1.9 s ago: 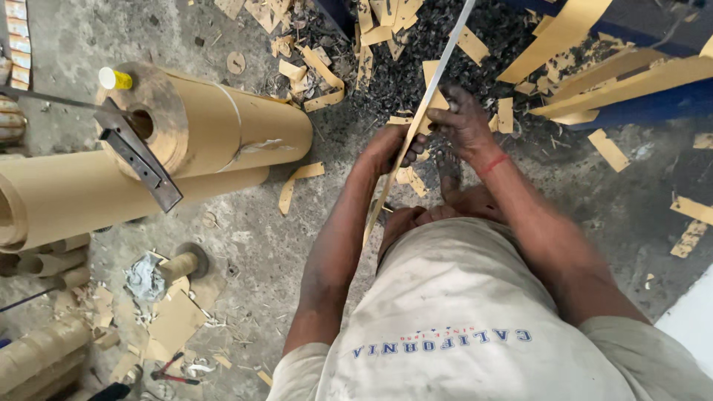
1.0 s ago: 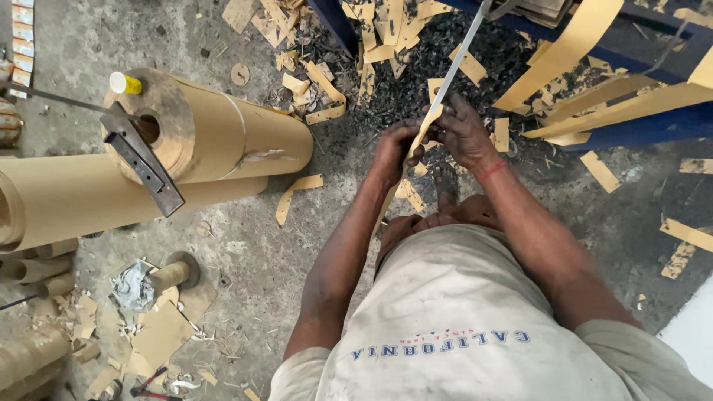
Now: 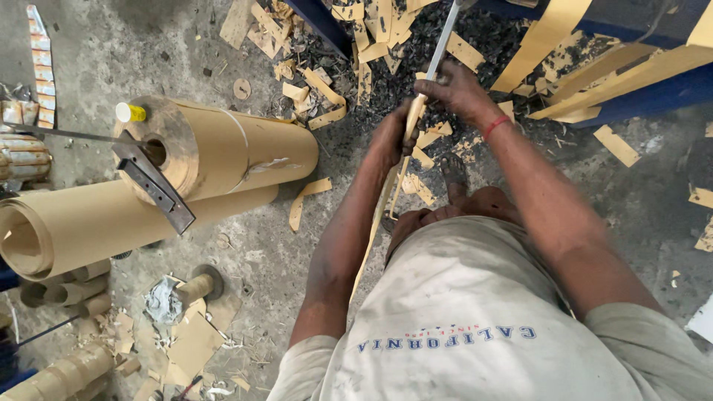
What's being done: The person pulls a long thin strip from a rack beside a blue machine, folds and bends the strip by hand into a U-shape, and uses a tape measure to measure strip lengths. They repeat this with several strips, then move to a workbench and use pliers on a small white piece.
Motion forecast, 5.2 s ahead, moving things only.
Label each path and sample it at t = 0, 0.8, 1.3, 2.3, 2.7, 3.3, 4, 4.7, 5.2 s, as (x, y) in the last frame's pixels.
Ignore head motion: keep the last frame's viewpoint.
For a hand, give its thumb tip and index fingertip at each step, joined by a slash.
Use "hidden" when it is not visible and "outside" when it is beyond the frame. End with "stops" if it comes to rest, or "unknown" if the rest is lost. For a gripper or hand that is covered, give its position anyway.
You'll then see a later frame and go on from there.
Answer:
paper-wrapped bent metal strip: (390, 180) (384, 196) (386, 190) (387, 194) (381, 202) (340, 271) (361, 244) (370, 225) (384, 205)
left hand: (405, 99)/(418, 119) (406, 125)/(406, 127) (405, 136)/(395, 132) (399, 91)/(415, 116) (406, 78)/(420, 113) (374, 43)/(392, 35) (376, 51)/(384, 33) (412, 93)/(405, 95) (418, 146)/(393, 136)
right hand: (419, 88)/(425, 76) (483, 93)/(503, 65) outside (426, 148)/(420, 114) (425, 171)/(420, 132) (433, 84)/(424, 69) (429, 62)/(433, 57) (436, 63)/(437, 69) (486, 65)/(474, 41)

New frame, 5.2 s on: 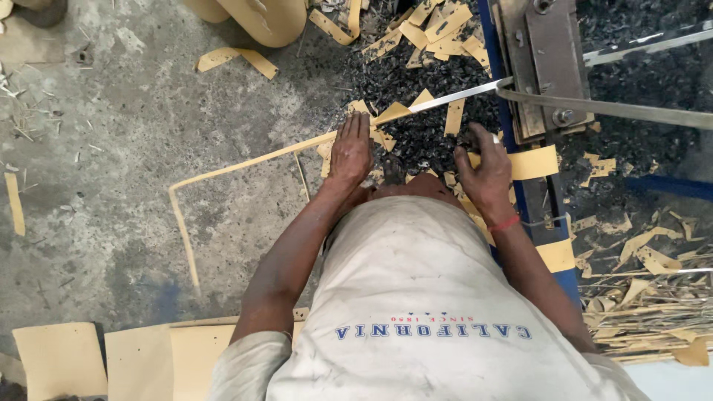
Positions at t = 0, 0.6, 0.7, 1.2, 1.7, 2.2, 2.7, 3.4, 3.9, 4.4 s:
paper-wrapped bent metal strip: (301, 146) (323, 135) stops
long silver metal strip: (657, 115) (657, 115) outside (466, 51) (243, 155) (283, 141) (249, 153) stops
tan paper strip: (533, 163) (533, 163) (533, 163) (533, 163) (533, 163) (533, 163) (523, 164) (554, 178) (477, 201) (403, 242)
left hand: (369, 139)/(364, 111) (610, 131)/(646, 22) (703, 134)/outside outside (310, 102)/(324, 94) (328, 118)/(345, 107) (494, 171)/(513, 141) (483, 170)/(468, 139) (477, 202)/(490, 168) (384, 188)/(386, 175)
right hand: (460, 149)/(473, 127) (441, 122)/(444, 98) (472, 106)/(459, 87) (528, 72)/(486, 62) (526, 74)/(488, 63) (508, 101)/(459, 100) (482, 221)/(472, 215) (539, 214)/(534, 203) (441, 274)/(444, 255) (457, 271)/(458, 248)

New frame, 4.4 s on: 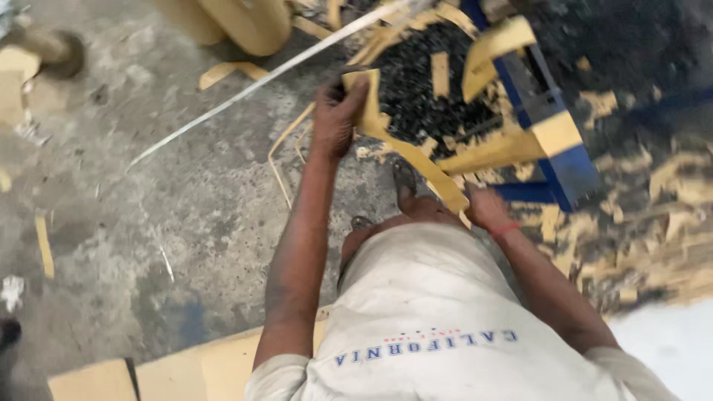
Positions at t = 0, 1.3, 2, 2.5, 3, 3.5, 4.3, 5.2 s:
long silver metal strip: (239, 96) (239, 96) (239, 96) (239, 96) (239, 96) (239, 96) (171, 140) (131, 136)
tan paper strip: (396, 145) (387, 195) (295, 203) (163, 189) (45, 198) (140, 260) (131, 247) outside
left hand: (363, 78)/(364, 72) (384, 186)/(393, 183) (328, 180)/(338, 170) (204, 194)/(202, 191) (124, 193)/(95, 194) (126, 301)/(149, 302) (181, 263)/(177, 263) (150, 258)/(144, 257)
right hand: (469, 208)/(464, 187) (597, 208)/(629, 173) (349, 167)/(317, 172) (245, 110)/(211, 128) (175, 189)/(149, 186) (192, 244)/(201, 240) (191, 215)/(199, 211) (44, 128)/(58, 132)

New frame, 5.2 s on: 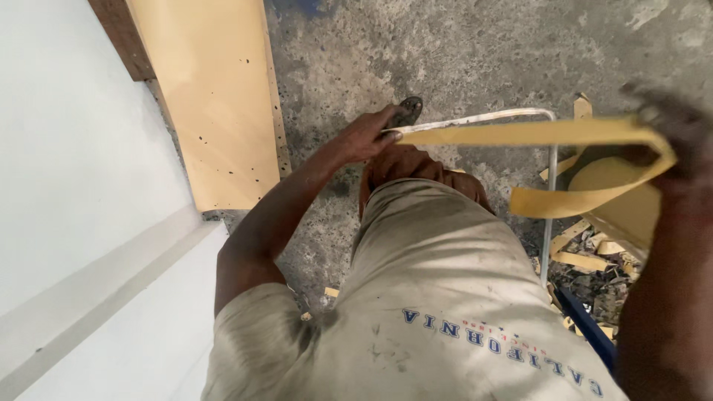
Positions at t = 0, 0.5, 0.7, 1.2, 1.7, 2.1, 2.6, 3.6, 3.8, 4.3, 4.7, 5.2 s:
long silver metal strip: (553, 178) (561, 173) (564, 164) (570, 191) (558, 208) (556, 209) (556, 231) (537, 130) (563, 239) (550, 212) (554, 246) (535, 123)
tan paper strip: (590, 131) (487, 54) (447, 73) (480, 142) (544, 88) (567, 108) (565, 89) (530, 151) (669, 82) (564, 103) (637, 101) (519, 116)
left hand: (400, 137)/(404, 120) (407, 126)/(398, 140) (417, 120)/(415, 117) (444, 138)/(446, 121) (450, 131)/(437, 144) (450, 128)/(448, 122) (477, 121)/(464, 135) (502, 146)/(514, 119) (503, 135)/(496, 127) (496, 130)/(495, 120) (526, 127)/(513, 127) (520, 115)/(502, 113)
right hand: (623, 121)/(612, 106) (445, 127)/(437, 87) (443, 130)/(430, 94) (512, 155)/(522, 102) (562, 94)/(601, 21) (463, 151)/(464, 102) unknown

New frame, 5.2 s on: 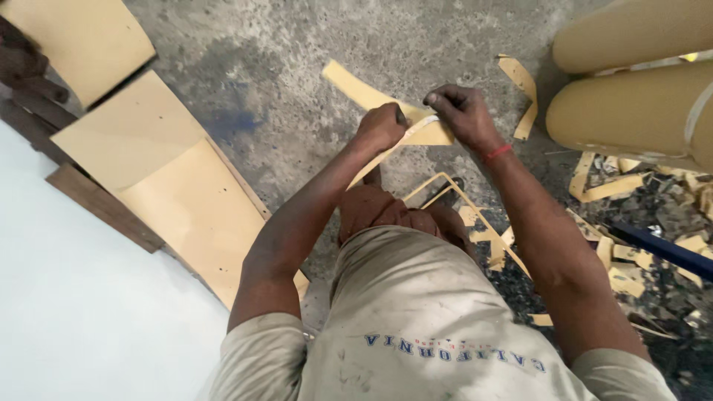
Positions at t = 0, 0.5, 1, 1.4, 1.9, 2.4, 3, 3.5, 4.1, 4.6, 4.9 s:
long silver metal strip: (429, 120) (513, 236) (549, 262) (491, 185) (505, 206) (531, 225) (530, 234) (488, 184) (504, 211) stops
tan paper strip: (418, 120) (423, 150) (457, 160) (470, 54) (493, 146) (448, 168) (512, 81) (498, 112) (436, 164) (447, 178) (514, 161)
left hand: (419, 119)/(407, 125) (415, 124)/(413, 132) (421, 144)/(441, 130) (436, 115)/(431, 123) (440, 123)/(427, 122) (452, 106)/(432, 128) (444, 115)/(440, 117) (445, 107)/(435, 109) (441, 117)/(426, 123) (435, 129)/(440, 130) (445, 128)/(445, 123)
right hand: (431, 99)/(428, 102) (466, 169)/(473, 145) (486, 157)/(499, 130) (502, 104)/(512, 76) (546, 143)/(567, 133) (468, 162)/(495, 143) (463, 139)/(481, 110) (511, 103)/(532, 99) (535, 195)/(577, 181) (461, 197)/(493, 168) (570, 186)/(565, 176)

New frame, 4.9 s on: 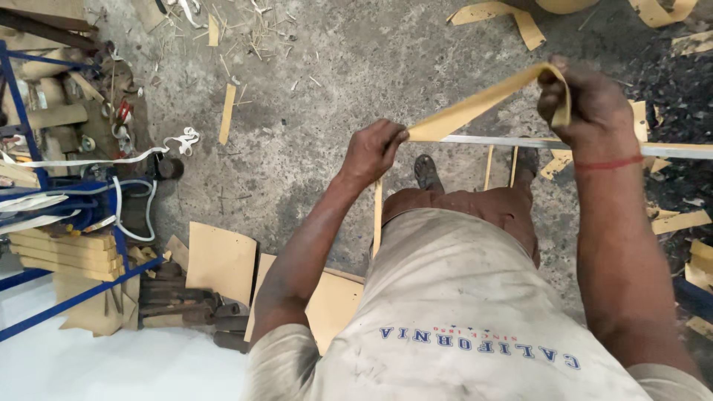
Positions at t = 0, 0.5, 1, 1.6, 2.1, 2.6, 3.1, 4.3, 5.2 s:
long silver metal strip: (529, 143) (584, 158) (552, 157) (551, 161) (528, 149) (540, 151) (535, 143) (574, 154) (555, 166)
tan paper strip: (485, 100) (460, 179) (456, 176) (454, 175) (488, 148) (550, 152) (516, 165) (508, 164) (452, 166)
left hand: (406, 136)/(403, 133) (420, 137)/(417, 140) (425, 169)/(431, 143) (451, 149)/(436, 164) (483, 143)/(464, 158) (509, 155)/(500, 139) (531, 139)/(516, 141) (498, 154)/(502, 145) (449, 154)/(443, 147)
right hand: (558, 65)/(550, 60) (458, 170)/(447, 122) (470, 173)/(482, 129) (459, 175)/(488, 134) (535, 161)/(560, 126) (595, 144)/(601, 116) (524, 159)/(540, 124) (569, 190)/(578, 162) unknown

